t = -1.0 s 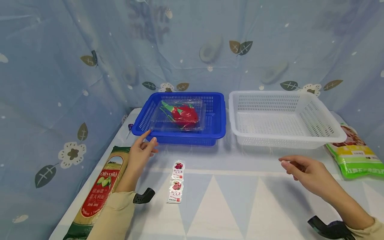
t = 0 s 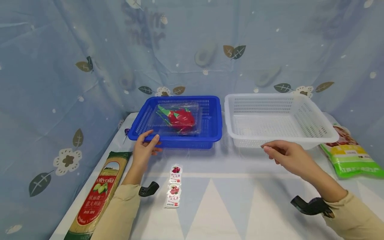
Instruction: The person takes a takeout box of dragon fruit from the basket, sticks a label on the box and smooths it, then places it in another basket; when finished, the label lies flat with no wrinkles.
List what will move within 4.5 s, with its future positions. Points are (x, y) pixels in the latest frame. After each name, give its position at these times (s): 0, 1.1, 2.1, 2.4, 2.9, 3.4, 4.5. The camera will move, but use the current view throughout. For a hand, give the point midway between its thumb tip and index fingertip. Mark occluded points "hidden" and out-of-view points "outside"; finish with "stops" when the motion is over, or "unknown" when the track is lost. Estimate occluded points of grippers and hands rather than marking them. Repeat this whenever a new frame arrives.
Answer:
clear plastic box of dragon fruit: (176, 119) (175, 120) (174, 119) (176, 115) (188, 107) (201, 114) (256, 159)
right hand: (262, 150) (184, 114) (183, 113) (187, 110) (202, 100) (220, 106) (283, 153)

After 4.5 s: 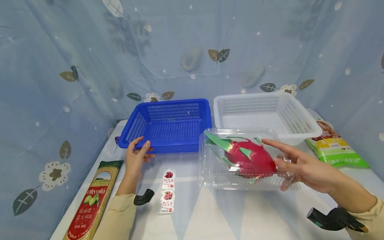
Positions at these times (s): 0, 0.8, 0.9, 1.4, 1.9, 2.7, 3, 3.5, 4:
clear plastic box of dragon fruit: (245, 159) (244, 173) (244, 173) (242, 170) (241, 172) stops
left hand: (143, 139) (143, 139) (143, 139) (143, 139) (143, 139) (156, 169) (162, 176) (165, 180) (166, 181)
right hand: (270, 152) (265, 168) (265, 167) (263, 165) (264, 165) (274, 167) (276, 171) (276, 179) (270, 185)

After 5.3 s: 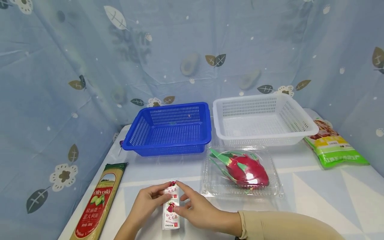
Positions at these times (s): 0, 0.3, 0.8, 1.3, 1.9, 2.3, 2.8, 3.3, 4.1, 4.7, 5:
white dragon fruit label sticker: (172, 190) (174, 194) (177, 200) (177, 204) (176, 204) (176, 205) (174, 208) stops
label backing strip with spare sticker: (171, 207) (172, 213) (178, 218) (177, 223) (176, 223) (175, 223) (171, 227) (169, 227) (173, 228) (169, 228) (174, 221)
left hand: (169, 189) (172, 194) (174, 191) (174, 195) (173, 194) (173, 195) (172, 197) (171, 197) (168, 197) (167, 193) (165, 191)

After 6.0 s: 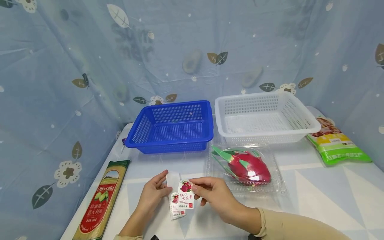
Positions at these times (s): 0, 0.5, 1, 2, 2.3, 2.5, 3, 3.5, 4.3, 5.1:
white dragon fruit label sticker: (186, 194) (207, 183) (236, 167) (244, 160) (240, 159) (238, 158) (248, 159) (252, 161) stops
label backing strip with spare sticker: (175, 197) (173, 188) (173, 183) stops
left hand: (168, 180) (167, 174) (165, 171) (169, 171) (190, 156) (211, 156) (232, 159) (237, 159) (245, 163) (246, 164)
right hand: (188, 184) (212, 176) (240, 162) (248, 154) (243, 154) (241, 153) (249, 153) (252, 154) (251, 155) (251, 158)

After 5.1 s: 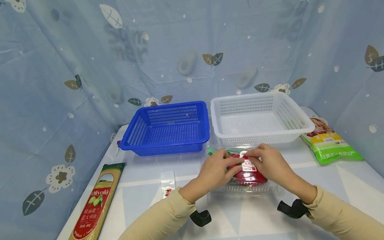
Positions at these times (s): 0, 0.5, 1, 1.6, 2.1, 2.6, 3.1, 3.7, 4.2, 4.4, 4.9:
left hand: (241, 165) (241, 165) (244, 162) (244, 161) (244, 161) (242, 160) (221, 156) (202, 158) (205, 157) (207, 157) (213, 160)
right hand: (246, 159) (244, 161) (248, 164) (249, 163) (250, 166) (251, 164) (259, 157) (273, 135) (273, 129) stops

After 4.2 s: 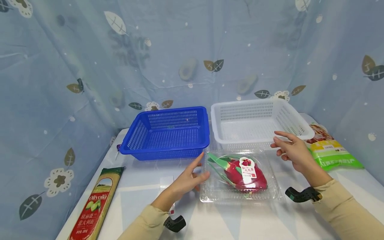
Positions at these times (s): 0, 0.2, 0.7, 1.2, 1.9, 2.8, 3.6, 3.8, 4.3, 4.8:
clear plastic box of dragon fruit: (240, 175) (240, 175) (240, 175) (240, 175) (240, 175) (242, 177) (237, 178) (236, 177) (235, 171) (226, 141)
white dragon fruit label sticker: (248, 168) (248, 168) (248, 168) (247, 168) (248, 168) (250, 169) (246, 170) (244, 167) (240, 160) (233, 130)
left hand: (205, 162) (207, 162) (213, 165) (214, 167) (214, 171) (211, 177) (207, 176) (205, 175) (199, 171) (193, 144)

